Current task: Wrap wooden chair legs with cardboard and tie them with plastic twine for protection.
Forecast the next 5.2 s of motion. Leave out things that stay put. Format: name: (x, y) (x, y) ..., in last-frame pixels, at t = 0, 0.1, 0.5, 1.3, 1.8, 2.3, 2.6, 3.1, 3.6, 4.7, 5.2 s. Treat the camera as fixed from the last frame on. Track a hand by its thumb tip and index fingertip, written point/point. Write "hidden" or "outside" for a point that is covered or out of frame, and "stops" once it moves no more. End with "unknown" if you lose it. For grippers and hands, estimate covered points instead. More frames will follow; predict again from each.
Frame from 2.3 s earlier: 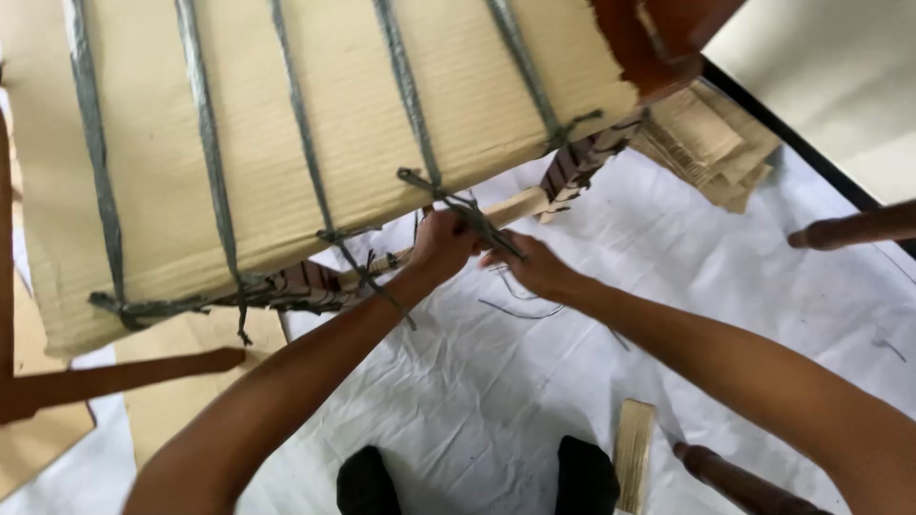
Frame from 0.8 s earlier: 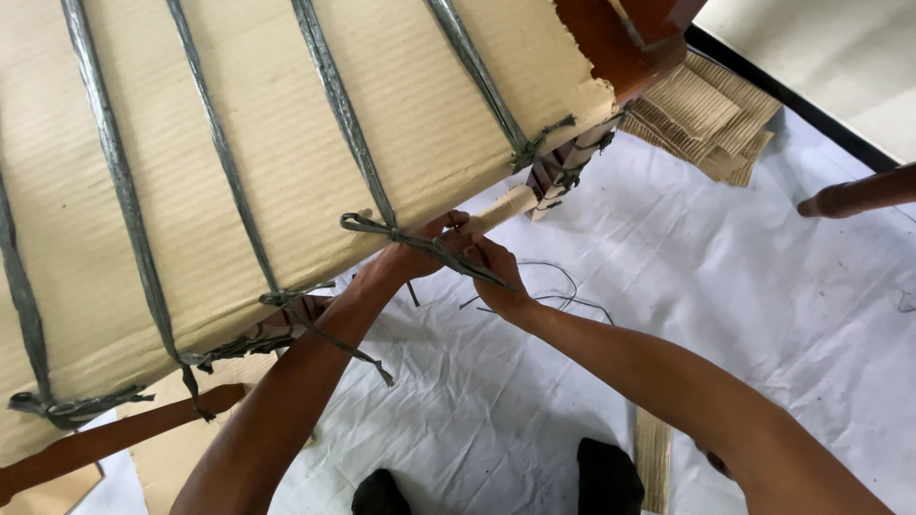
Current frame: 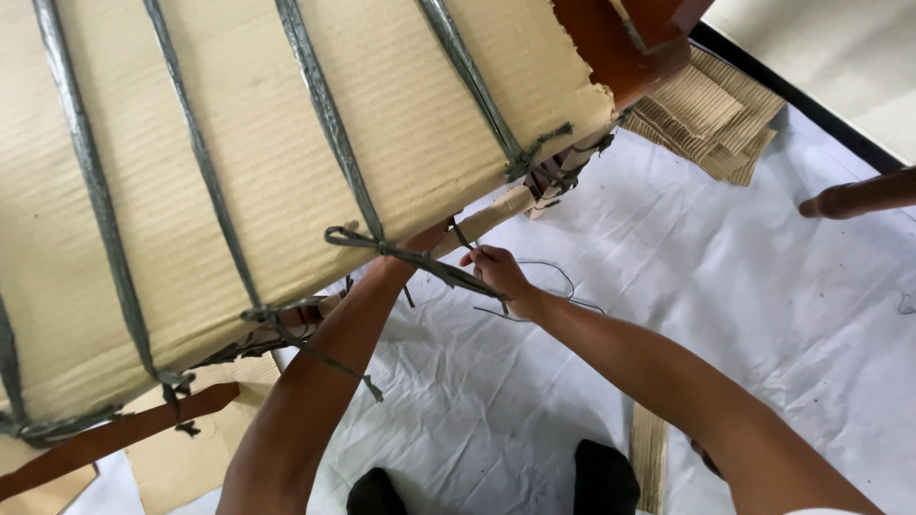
thin dark plastic twine: (475, 255) (466, 253) (493, 283) (465, 235) (466, 235) (483, 258) (493, 270) (496, 277) (503, 273) (495, 265) (512, 276)
left hand: (460, 214)/(449, 221) (457, 212)/(448, 219) (450, 216)/(444, 218) (448, 210)/(450, 205) (419, 208)/(415, 210) (421, 203)/(412, 202) (443, 216)/(436, 210) (466, 230)/(457, 207) (460, 219)/(463, 217) (468, 269)/(462, 268) (471, 213)/(462, 203)
right hand: (473, 250)/(464, 266) (467, 250)/(461, 266) (464, 227)/(465, 207) (470, 217)/(467, 212) (457, 217)/(455, 216) (456, 223)/(447, 222) (454, 211)/(456, 227) (470, 227)/(467, 227) (481, 220)/(481, 212) (488, 228)/(484, 217) (487, 235)/(486, 223)

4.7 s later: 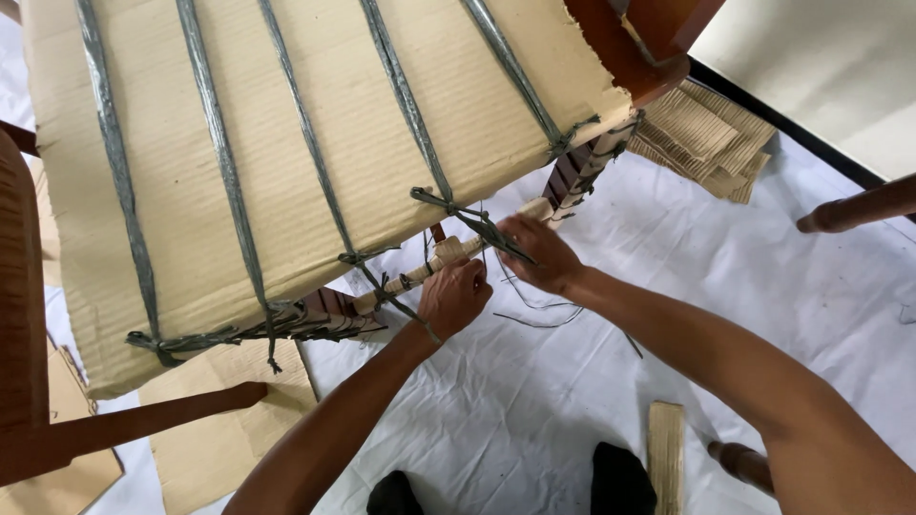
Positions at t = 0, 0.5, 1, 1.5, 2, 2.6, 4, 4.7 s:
thin dark plastic twine: (508, 280) (524, 291) (508, 254) (513, 276) (508, 242) (501, 243) (519, 272) (514, 273)
left hand: (483, 284)/(477, 283) (486, 233)/(477, 223) (490, 239)/(488, 236) (489, 235)/(489, 228) (489, 235)/(488, 231) (492, 235)/(487, 222) (485, 240)/(484, 229) (487, 238)/(484, 229)
right hand: (502, 246)/(498, 235) (501, 251)/(500, 241) (506, 248)/(504, 236) (507, 237)/(508, 231) (503, 233)/(506, 235) (496, 238)/(498, 236) (492, 230)/(494, 221) (494, 241)/(494, 223)

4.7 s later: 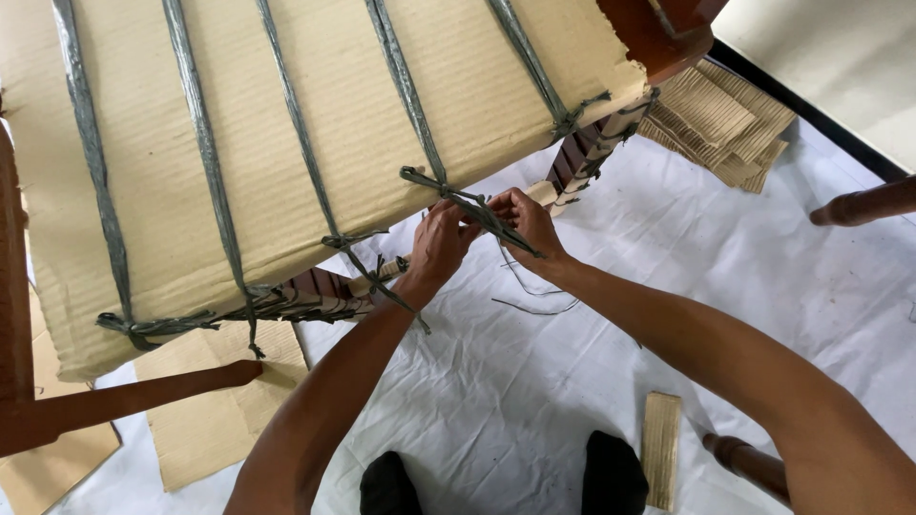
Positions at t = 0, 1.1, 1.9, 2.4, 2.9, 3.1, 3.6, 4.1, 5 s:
thin dark plastic twine: (508, 263) (511, 270) (518, 280) (510, 266) (506, 249) (505, 243) (506, 248) (573, 268) (563, 249)
left hand: (482, 226)/(479, 216) (462, 220)/(468, 204) (452, 221)/(460, 199) (455, 218)/(449, 207) (449, 226)/(440, 227) (439, 237)/(441, 225) (446, 231)/(438, 229) (492, 222)/(494, 208) (472, 190)/(473, 188)
right hand: (489, 228)/(490, 209) (511, 248)/(512, 249) (557, 263)/(566, 260) (522, 272)/(521, 260) (516, 242)/(522, 242) (505, 246)/(519, 243) (514, 254)/(517, 251) (557, 238)/(559, 241) (521, 218)/(519, 227)

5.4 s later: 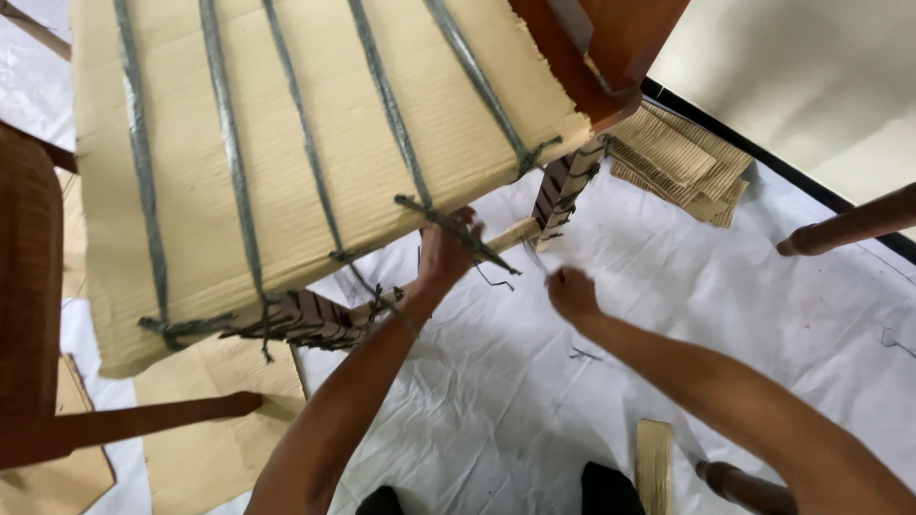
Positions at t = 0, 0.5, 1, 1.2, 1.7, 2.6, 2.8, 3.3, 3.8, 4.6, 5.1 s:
thin dark plastic twine: (537, 260) (519, 259) (535, 332) (540, 332) (526, 270) (518, 250) (520, 258) (512, 279) (519, 272) (512, 243) (510, 249)
left hand: (479, 228)/(471, 218) (503, 271)/(502, 257) (519, 249)/(506, 243) (520, 253)/(511, 251) (514, 243)/(506, 244) (515, 243)/(511, 238) (509, 249)/(512, 245) (503, 258)/(503, 255) (501, 239)/(508, 241) (518, 256)/(511, 252) (508, 236)/(506, 236)
right hand: (551, 276)/(551, 285) (518, 269)/(517, 280) (516, 276)/(517, 286) (519, 275)/(519, 284) (529, 281)/(528, 288) (508, 225)/(515, 218) (548, 282)/(549, 283) (505, 286)/(504, 268) (532, 296)/(532, 297) (512, 242)/(525, 244) (516, 257)/(516, 248)

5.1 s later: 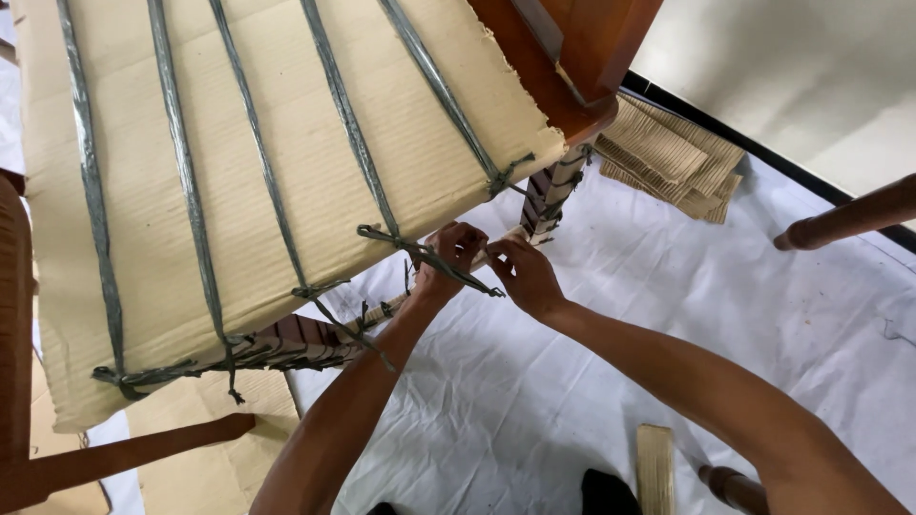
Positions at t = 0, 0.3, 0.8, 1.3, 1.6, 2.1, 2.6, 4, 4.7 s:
thin dark plastic twine: (484, 252) (487, 247) (494, 248) (501, 241) (497, 254) (502, 256) (501, 255) (499, 259) (500, 263)
left hand: (480, 238)/(478, 239) (471, 235)/(465, 237) (498, 252)/(486, 248) (475, 245)/(488, 234) (501, 262)/(493, 254) (503, 239)/(498, 259) (500, 243)/(502, 250) (497, 262)/(492, 257) (486, 251)/(488, 245)
right hand: (491, 259)/(489, 250) (496, 243)/(496, 245) (497, 249)/(488, 249) (500, 249)/(497, 258) (501, 257)/(499, 255) (502, 260)/(512, 250) (502, 253)/(509, 244) (506, 253)/(512, 252) (513, 276)/(514, 269)

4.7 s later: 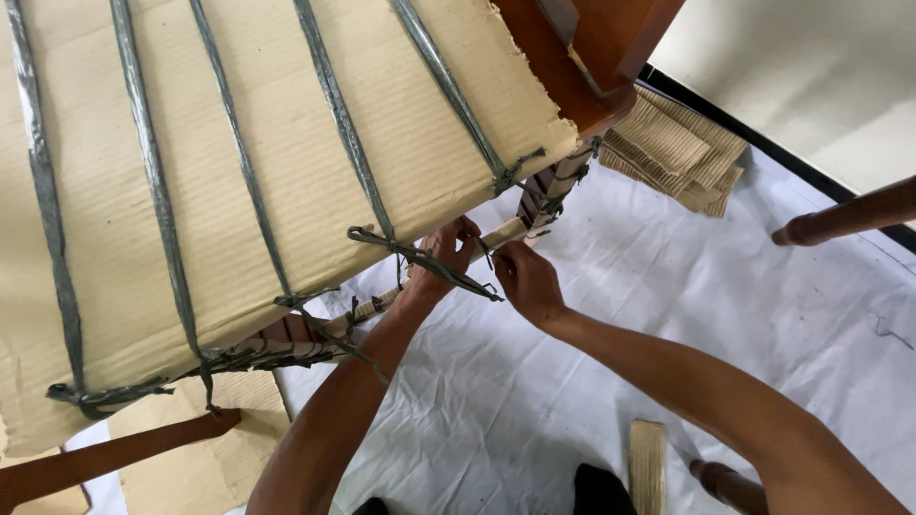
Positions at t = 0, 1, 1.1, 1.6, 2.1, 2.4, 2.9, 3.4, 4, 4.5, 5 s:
thin dark plastic twine: (485, 249) (480, 248) (481, 246) (479, 240) (478, 231) (471, 232) (467, 236) (469, 222) (470, 224) (465, 230) (469, 240)
left hand: (470, 237)/(472, 230) (465, 233)/(467, 235) (464, 233)/(464, 234) (459, 246)/(457, 241) (469, 240)/(472, 226) (471, 240)/(469, 235) (460, 230)/(457, 229) (450, 230)/(453, 232) (469, 231)/(467, 229) (451, 234)/(462, 219) (469, 240)/(462, 236)
right hand: (499, 262)/(500, 254) (485, 261)/(493, 256) (487, 255)/(495, 252) (487, 232)/(497, 242) (471, 194)/(477, 196) (455, 197)/(466, 197) (478, 215)/(475, 211) (473, 223)/(474, 229) (467, 220)/(471, 230) (472, 233)/(477, 243) (481, 247)/(482, 241)

